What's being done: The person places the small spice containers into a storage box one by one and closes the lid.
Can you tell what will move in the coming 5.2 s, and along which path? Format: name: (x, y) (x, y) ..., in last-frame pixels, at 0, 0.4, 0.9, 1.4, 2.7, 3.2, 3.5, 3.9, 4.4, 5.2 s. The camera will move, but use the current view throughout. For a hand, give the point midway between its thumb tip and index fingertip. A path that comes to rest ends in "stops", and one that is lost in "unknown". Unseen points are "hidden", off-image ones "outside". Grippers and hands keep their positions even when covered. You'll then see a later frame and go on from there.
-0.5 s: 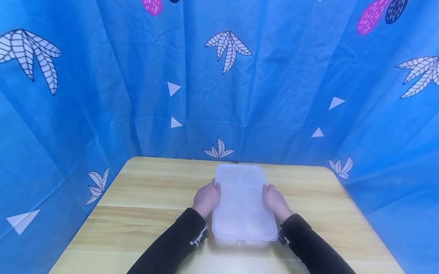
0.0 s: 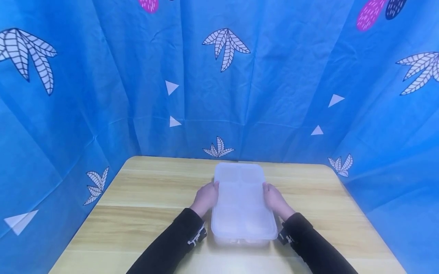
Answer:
left hand: (212, 183) (212, 185) (212, 186) (212, 187) (210, 191) (210, 206) (208, 215) (210, 222) (211, 223) (201, 217)
right hand: (261, 184) (260, 184) (261, 184) (260, 184) (260, 186) (260, 181) (259, 175) (257, 169) (256, 168) (263, 172)

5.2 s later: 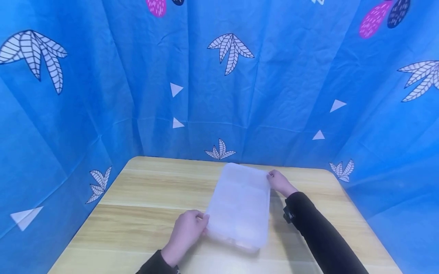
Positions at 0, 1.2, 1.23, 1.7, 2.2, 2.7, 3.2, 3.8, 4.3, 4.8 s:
left hand: (203, 219) (193, 198) (193, 198) (197, 189) (201, 179) (202, 176) (199, 179) (198, 197) (200, 202) (199, 201)
right hand: (264, 175) (278, 197) (278, 198) (282, 207) (283, 215) (282, 221) (282, 214) (280, 204) stops

